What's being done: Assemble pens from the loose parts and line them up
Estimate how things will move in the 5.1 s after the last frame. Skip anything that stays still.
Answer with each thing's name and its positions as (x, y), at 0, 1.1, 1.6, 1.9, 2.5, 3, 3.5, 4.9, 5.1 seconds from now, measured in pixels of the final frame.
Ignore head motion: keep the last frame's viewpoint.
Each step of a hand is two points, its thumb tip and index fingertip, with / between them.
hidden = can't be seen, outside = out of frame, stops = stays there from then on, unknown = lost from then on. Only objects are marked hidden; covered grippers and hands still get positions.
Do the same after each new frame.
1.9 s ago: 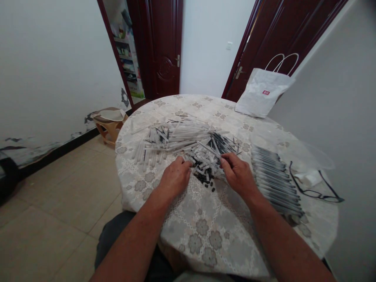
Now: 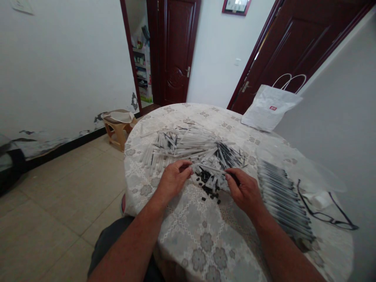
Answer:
translucent gel pen: (209, 168) (200, 173) (203, 174) (203, 177) (278, 170) (272, 167) hidden hidden hidden
left hand: (193, 168)/(194, 165) (189, 160)/(190, 160) (192, 162)/(193, 162) (200, 170)/(200, 167) (198, 167)/(196, 168) (192, 161)/(190, 163) (188, 159)/(187, 161) (161, 158)/(162, 158) (168, 167)/(170, 165)
right hand: (228, 177)/(224, 173) (212, 187)/(207, 179) (212, 181)/(209, 183) (207, 185)/(205, 185) (284, 178)/(279, 176) (278, 175)/(273, 173) (231, 175)/(234, 176) (234, 175)/(236, 179) (228, 174)/(229, 174)

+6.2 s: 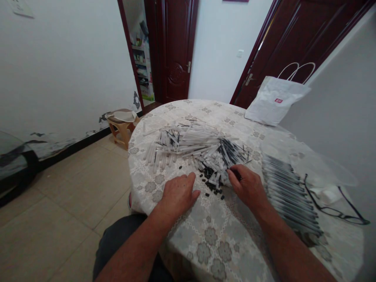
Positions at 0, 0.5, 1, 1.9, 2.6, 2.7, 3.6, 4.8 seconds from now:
translucent gel pen barrel: (193, 173) (188, 158) (180, 157) (197, 170) (181, 160) (183, 160) (196, 167) (200, 169)
left hand: (197, 192)/(193, 184) (190, 166)/(191, 166) (182, 153)/(180, 157) (202, 167)/(200, 169) (189, 158)/(187, 161) (190, 159)/(188, 162) (201, 167)/(197, 166) (207, 169)/(202, 170)
right hand: (229, 172)/(229, 172) (223, 176)/(222, 177) (217, 183)/(216, 185) (211, 183)/(213, 186) (209, 195)/(208, 196) (209, 195)/(209, 198) (211, 176)/(210, 174) (216, 176)/(214, 179)

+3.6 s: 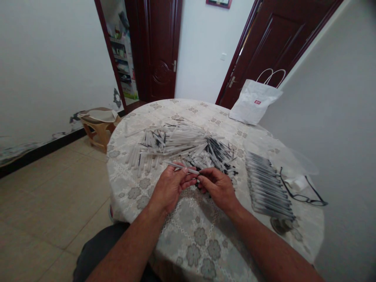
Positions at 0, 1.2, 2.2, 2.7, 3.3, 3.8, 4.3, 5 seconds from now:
translucent gel pen barrel: (184, 168) (188, 170) (186, 173) (185, 173) (189, 170) (208, 157) (206, 161) (198, 165)
left hand: (189, 168)/(185, 168) (195, 170)/(190, 171) (194, 172)/(190, 174) (192, 172)/(188, 173) (193, 172)/(191, 173) (193, 183)/(195, 182) (198, 185)/(201, 179) (185, 165)/(180, 165)
right hand: (199, 177)/(198, 175) (205, 176)/(202, 179) (204, 180)/(203, 186) (204, 180)/(203, 181) (206, 177)/(202, 175) (223, 167)/(220, 164) (219, 169)/(216, 166) (217, 172)/(214, 169)

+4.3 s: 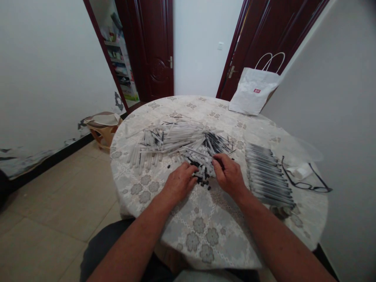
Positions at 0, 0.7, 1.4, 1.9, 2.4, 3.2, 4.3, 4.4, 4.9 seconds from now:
translucent gel pen barrel: (201, 155) (194, 159) (191, 161) (183, 166) (183, 167) (259, 147) hidden hidden hidden
left hand: (196, 179)/(199, 173) (180, 160)/(177, 161) (173, 158)/(173, 156) (170, 156)/(169, 155) (170, 157)/(168, 155) (180, 159)/(179, 160) (172, 156)/(174, 159) (171, 156)/(173, 159) (167, 156)/(167, 155)
right hand: (214, 162)/(212, 159) (212, 165)/(210, 163) (210, 167)/(208, 164) (197, 177)/(193, 173) (193, 175)/(192, 179) (260, 151)/(257, 151) (248, 147)/(244, 146) (232, 154)/(230, 153) (214, 148)/(218, 149)

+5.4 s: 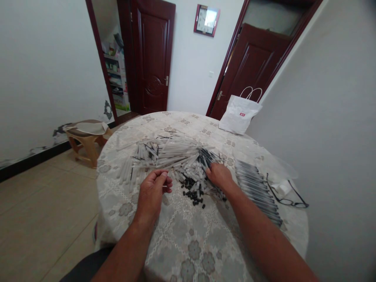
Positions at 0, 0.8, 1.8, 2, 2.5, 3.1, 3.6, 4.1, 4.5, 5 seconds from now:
translucent gel pen barrel: hidden (178, 177) (164, 173) (163, 173) (161, 173) (160, 173) (180, 185) (167, 178) (172, 179) (175, 183)
black ink refill: hidden (204, 174) (211, 174) (209, 176) (194, 188) (193, 189) hidden hidden hidden hidden
left hand: (168, 173)/(167, 174) (181, 187)/(185, 180) (176, 177)/(174, 177) (174, 176)/(172, 176) (171, 176)/(170, 176) (172, 176)/(171, 176) (188, 187)/(186, 186) (173, 176)/(172, 179) (178, 180)/(177, 178) (186, 186)/(185, 183)
right hand: (209, 169)/(213, 172) (203, 183)/(203, 190) (217, 183)/(216, 185) (213, 182)/(212, 184) (203, 199)/(203, 200) (205, 199)/(204, 200) (198, 194)/(194, 193) (206, 203)/(204, 204) (206, 207)/(205, 209) (194, 191)/(194, 189)

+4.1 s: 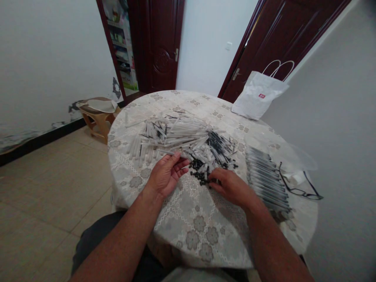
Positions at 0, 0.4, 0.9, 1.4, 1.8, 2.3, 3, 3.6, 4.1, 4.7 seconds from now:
translucent gel pen barrel: (175, 156) (179, 157) (182, 161) (183, 162) (183, 163) (183, 163) (186, 164) (185, 165) (190, 162) (216, 152)
left hand: (181, 154)/(179, 157) (186, 159)/(184, 156) (194, 165)/(192, 163) (194, 165)/(193, 163) (195, 167)/(195, 165) (197, 168)/(196, 165) (196, 168)/(196, 166) (197, 168)/(196, 167) (193, 161)/(191, 161) (198, 178)/(204, 170)
right hand: (212, 183)/(209, 184) (211, 186)/(210, 188) (201, 170)/(202, 168) (200, 171)/(200, 169) (202, 171)/(200, 174) (204, 170)/(203, 181) (202, 173)/(201, 177) (204, 172)/(203, 182) (205, 170)/(201, 168) (221, 162)/(220, 161)

